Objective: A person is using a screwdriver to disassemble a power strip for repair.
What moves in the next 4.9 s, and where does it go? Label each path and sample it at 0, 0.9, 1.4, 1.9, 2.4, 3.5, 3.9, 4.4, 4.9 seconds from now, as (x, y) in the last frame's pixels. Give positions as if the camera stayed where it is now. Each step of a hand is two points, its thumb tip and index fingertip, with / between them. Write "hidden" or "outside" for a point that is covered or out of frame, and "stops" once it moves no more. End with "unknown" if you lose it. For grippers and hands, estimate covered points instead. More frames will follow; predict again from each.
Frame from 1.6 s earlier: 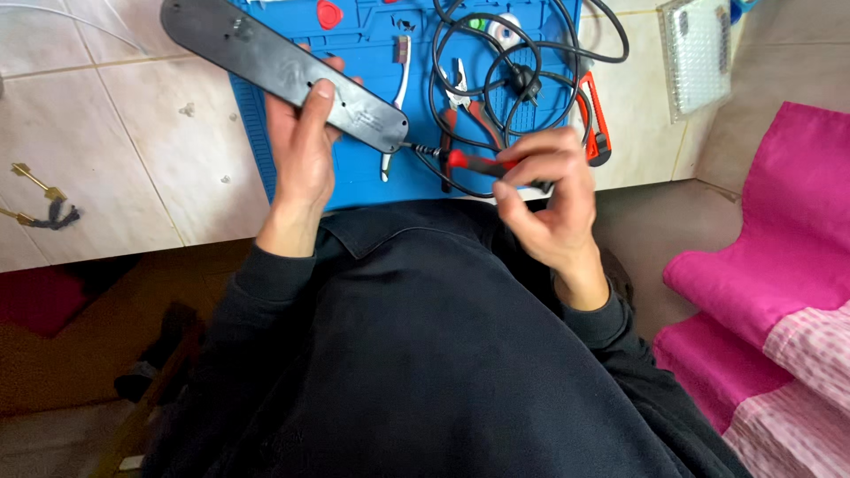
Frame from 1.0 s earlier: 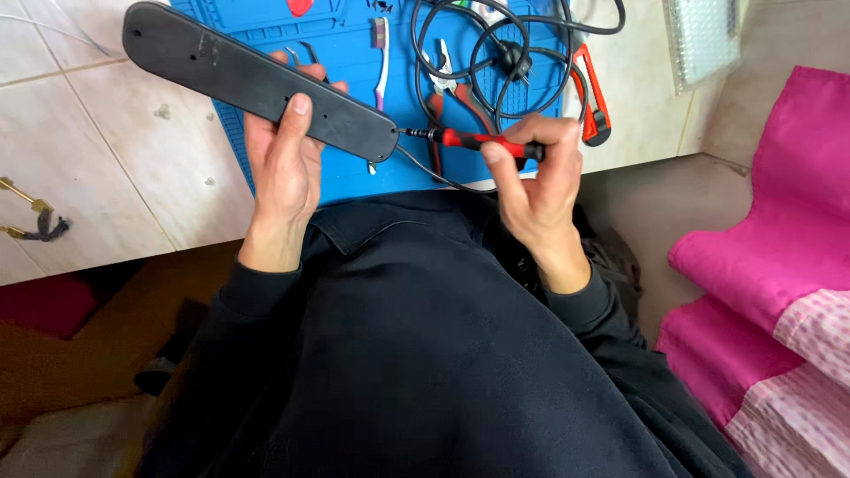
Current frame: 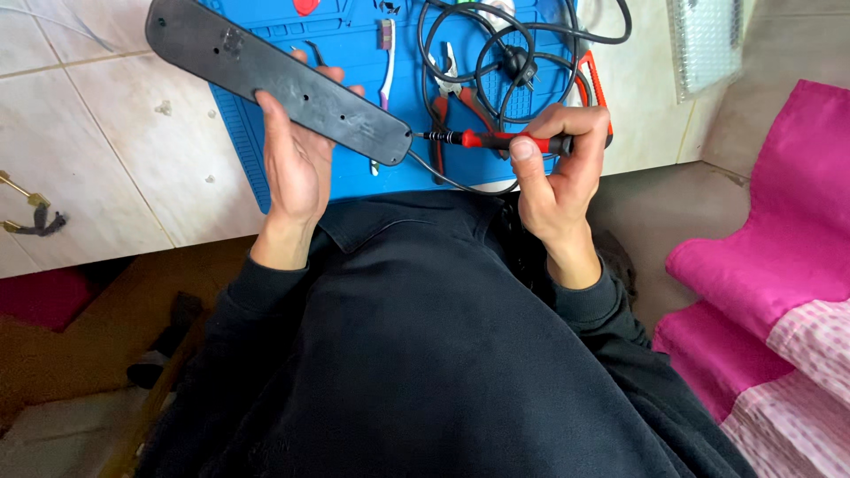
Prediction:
black power strip: (276, 82) (317, 80) (327, 113) (331, 125) (335, 134) (354, 133) (345, 128) (328, 120) (335, 117)
red and black screwdriver: (497, 141) (432, 82) (439, 61) (421, 67) (420, 72) (435, 74) (428, 82) (468, 74) (370, 85)
left hand: (262, 106)/(301, 58) (298, 103)/(293, 43) (335, 129)/(276, 59) (334, 142)/(283, 83) (302, 143)/(289, 90) (286, 148)/(265, 75) (270, 138)/(265, 64) (251, 123)/(242, 61) (274, 127)/(256, 50)
right hand: (523, 137)/(542, 137) (480, 82)/(494, 70) (481, 70)/(492, 66) (445, 89)/(452, 81) (437, 90)/(441, 80) (455, 89)/(462, 84) (449, 98)/(456, 88) (491, 77)/(501, 70) (399, 84)/(439, 67)

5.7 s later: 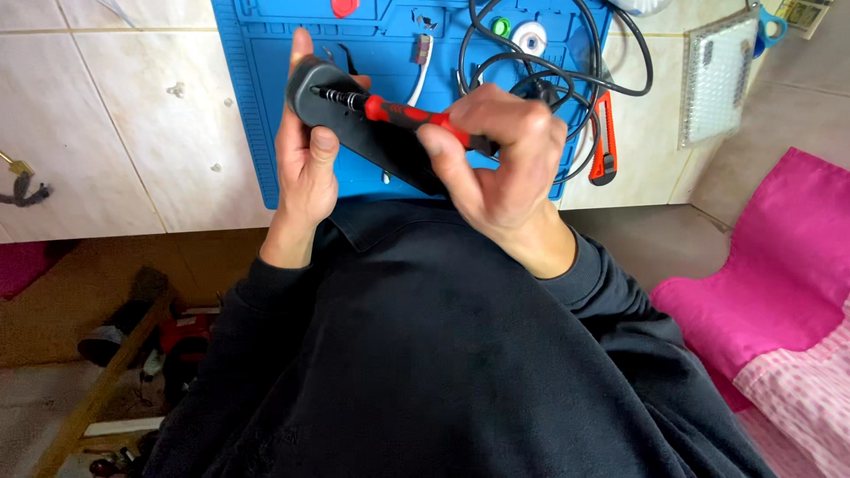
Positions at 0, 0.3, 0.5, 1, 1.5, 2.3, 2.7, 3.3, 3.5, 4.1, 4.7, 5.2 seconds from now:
red and black screwdriver: (405, 117) (377, 121) (390, 108) (401, 110) (409, 107) (418, 127) (414, 126) (415, 122) (415, 120) (413, 123) (418, 113) (415, 126)
left hand: (324, 137)/(303, 47) (331, 136)/(305, 53) (332, 133)/(306, 55) (337, 138)/(303, 66) (347, 144)/(311, 71) (354, 145)/(317, 78) (353, 146)/(313, 75) (353, 149)/(318, 78) (352, 149)/(309, 70) stops
right hand: (428, 131)/(465, 113) (390, 143)/(402, 133) (404, 108)/(419, 107) (406, 167)/(442, 108) (423, 121)/(457, 112) (443, 148)/(469, 136) (443, 146)/(464, 127) (436, 133)/(468, 111) (410, 179)/(470, 93) (420, 165)/(458, 108) (415, 154)/(461, 113) (447, 147)/(465, 110)

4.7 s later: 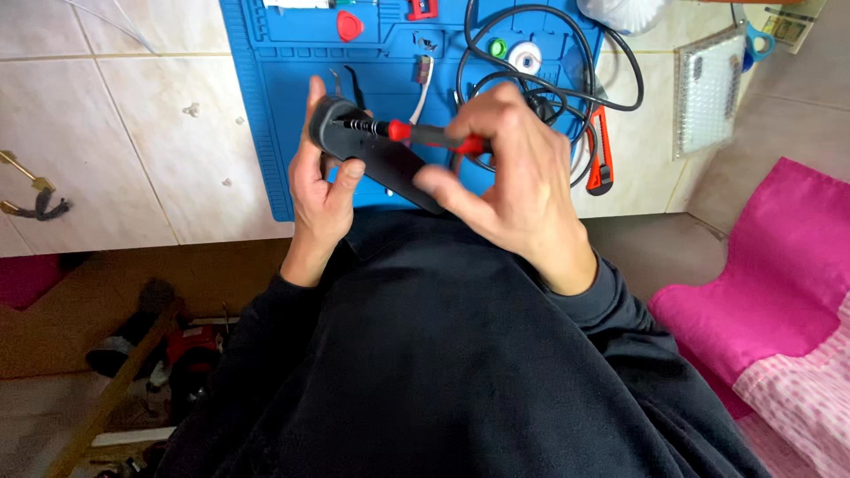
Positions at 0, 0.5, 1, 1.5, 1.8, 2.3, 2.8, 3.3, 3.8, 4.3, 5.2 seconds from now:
black power strip: (379, 157) (379, 158) (381, 157) (378, 156) (379, 157) (381, 155) (382, 156) (383, 157) (383, 156) (371, 154) (387, 180)
red and black screwdriver: (421, 134) (418, 145) (420, 145) (418, 145) (418, 144) (425, 140) (427, 138) (428, 139) (439, 135) (468, 130) (460, 142)
left hand: (361, 164)/(318, 90) (359, 162)/(322, 94) (362, 164)/(324, 94) (359, 162)/(325, 96) (360, 163)/(322, 96) (364, 162)/(329, 95) (363, 164)/(326, 92) (365, 164)/(333, 97) (363, 164)/(329, 97) (339, 152)/(298, 96) (361, 143)/(336, 129)
right hand: (419, 172)/(461, 133) (449, 164)/(465, 131) (441, 151)/(460, 144) (417, 176)/(455, 139) (426, 166)/(458, 136) (435, 167)/(468, 127) (449, 149)/(479, 133) (452, 156)/(474, 134) (466, 153)/(489, 133) (497, 148)/(521, 130) (485, 144)/(502, 135)

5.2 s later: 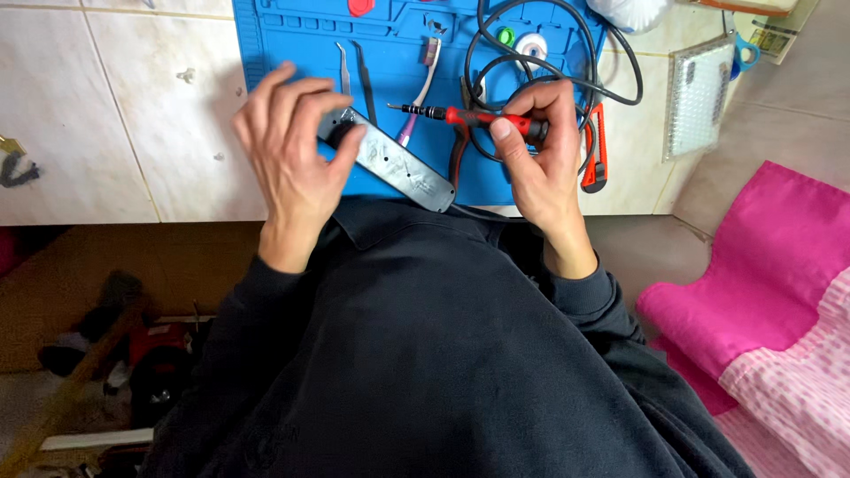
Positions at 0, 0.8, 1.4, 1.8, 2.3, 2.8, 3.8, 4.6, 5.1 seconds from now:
black power strip: (388, 161) (388, 161) (372, 155) (357, 164) (360, 150) (371, 144) (372, 151) (369, 147) (370, 144)
red and black screwdriver: (471, 118) (489, 112) (352, 143) (279, 127) (234, 121) (285, 118) (284, 114) (284, 110) (289, 105)
white and purple toothbrush: (414, 108) (414, 108) (414, 108) (414, 108) (414, 108) (414, 108) (427, 127) hidden hidden
left hand: (366, 119)/(341, 102) (391, 109)/(375, 94) (373, 141)/(364, 133) (286, 128)/(295, 134) (234, 128)/(251, 108) (314, 115)/(296, 75) (321, 115)/(293, 95) (320, 108)/(302, 89) (327, 104)/(302, 80)
right hand: (498, 121)/(514, 114) (518, 116)/(537, 118) (389, 168)/(405, 156) (390, 191)/(407, 158) (385, 190)/(404, 155) (392, 132)/(405, 116) (455, 144)/(459, 137) (370, 103)/(393, 93) (389, 109)/(404, 93)

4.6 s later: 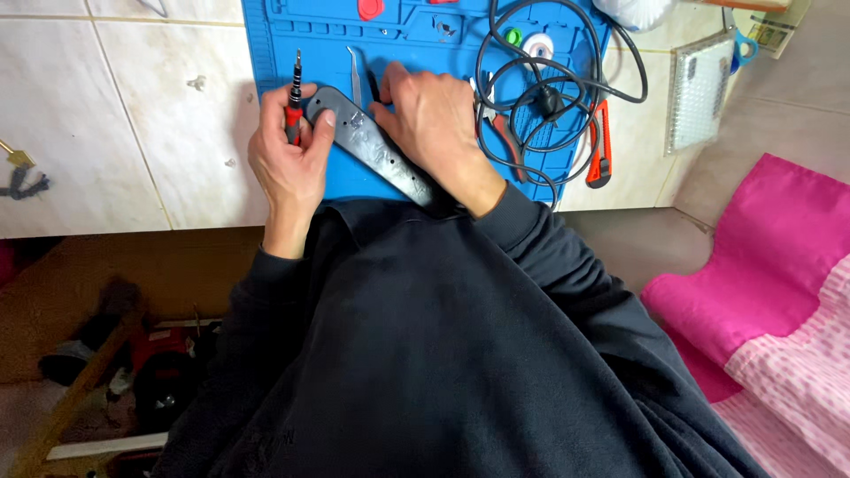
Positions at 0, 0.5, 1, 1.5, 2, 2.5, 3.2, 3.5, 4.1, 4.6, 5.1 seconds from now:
black tweezers: (373, 84) (384, 76) (386, 92) (403, 86) (441, 72) (404, 65) (410, 52) (408, 49) (412, 54) (402, 42) (401, 43)
right hand: (375, 106)/(397, 96) (395, 112)/(410, 96) (397, 115)/(413, 108) (423, 112)/(425, 94) (446, 91)/(457, 80) (417, 88)/(422, 82) (413, 68)/(421, 65) (410, 68)/(418, 64) (406, 67)/(414, 65) (407, 62)/(417, 63) (412, 60)/(416, 61)

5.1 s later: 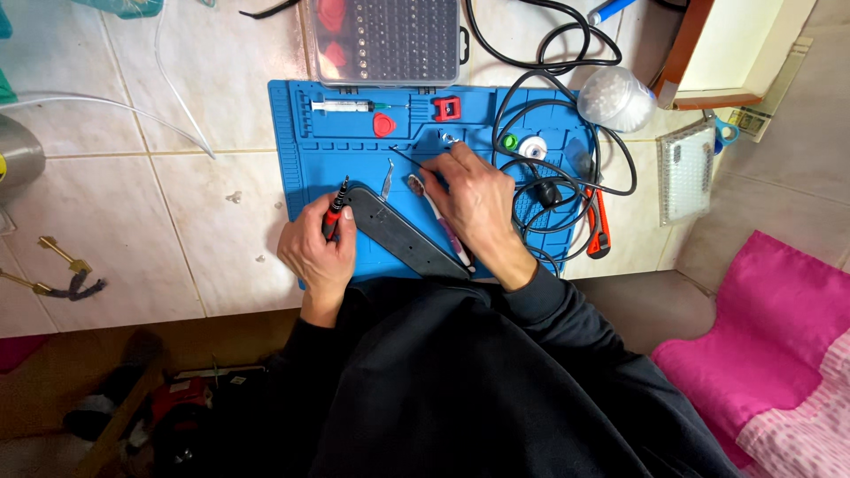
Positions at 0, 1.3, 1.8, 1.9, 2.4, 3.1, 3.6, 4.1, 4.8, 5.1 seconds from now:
black power strip: (401, 236) (402, 237) (403, 237) (403, 236) (403, 239) (401, 237) (402, 238) (401, 239) (415, 250) (415, 250)
red and black screwdriver: (332, 216) (332, 217) (333, 216) (332, 215) (329, 216) (329, 218) (329, 219) (331, 220) (334, 227) (390, 245)
black tweezers: (414, 161) (421, 156) (429, 159) (426, 160) (475, 161) (487, 143) (486, 148) (486, 160) (480, 210) (469, 199)
left hand: (344, 209)/(331, 198) (345, 209)/(334, 197) (345, 209)/(332, 199) (345, 209)/(332, 199) (343, 208)/(330, 196) (343, 210)/(329, 201) (343, 211)/(329, 200) (343, 211)/(332, 198) (347, 226)/(342, 208) (400, 249)/(411, 223)
right hand: (424, 170)/(427, 170) (436, 161)/(431, 159) (436, 170)/(435, 168) (435, 174)/(435, 173) (478, 171)/(481, 165) (487, 155)/(489, 151) (485, 155)/(487, 152) (490, 180)/(498, 170) (476, 214)/(487, 202) (466, 244)/(474, 226)

